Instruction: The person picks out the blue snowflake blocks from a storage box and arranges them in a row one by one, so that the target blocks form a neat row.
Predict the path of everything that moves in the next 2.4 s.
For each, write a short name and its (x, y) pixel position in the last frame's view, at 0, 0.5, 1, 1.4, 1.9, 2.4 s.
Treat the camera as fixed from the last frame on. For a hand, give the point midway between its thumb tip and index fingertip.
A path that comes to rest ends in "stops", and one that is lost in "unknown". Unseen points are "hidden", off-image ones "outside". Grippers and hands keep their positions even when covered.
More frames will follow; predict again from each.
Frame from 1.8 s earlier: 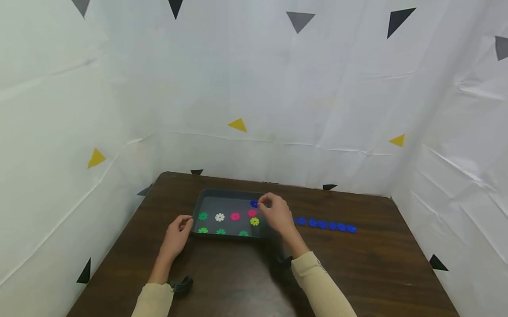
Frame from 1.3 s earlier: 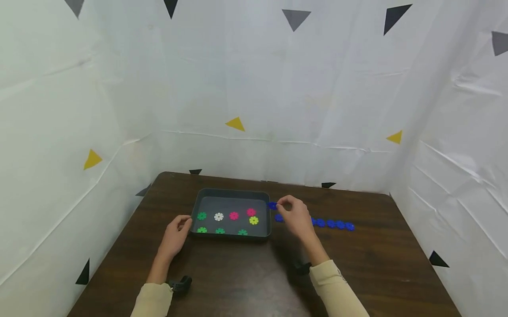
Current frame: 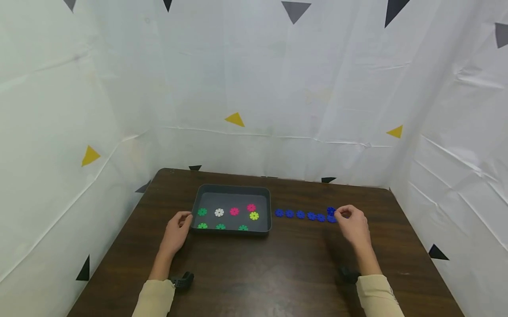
blue snowflake block: (331, 210) (349, 215) (363, 219) stops
right hand: (334, 210) (352, 215) (363, 219) stops

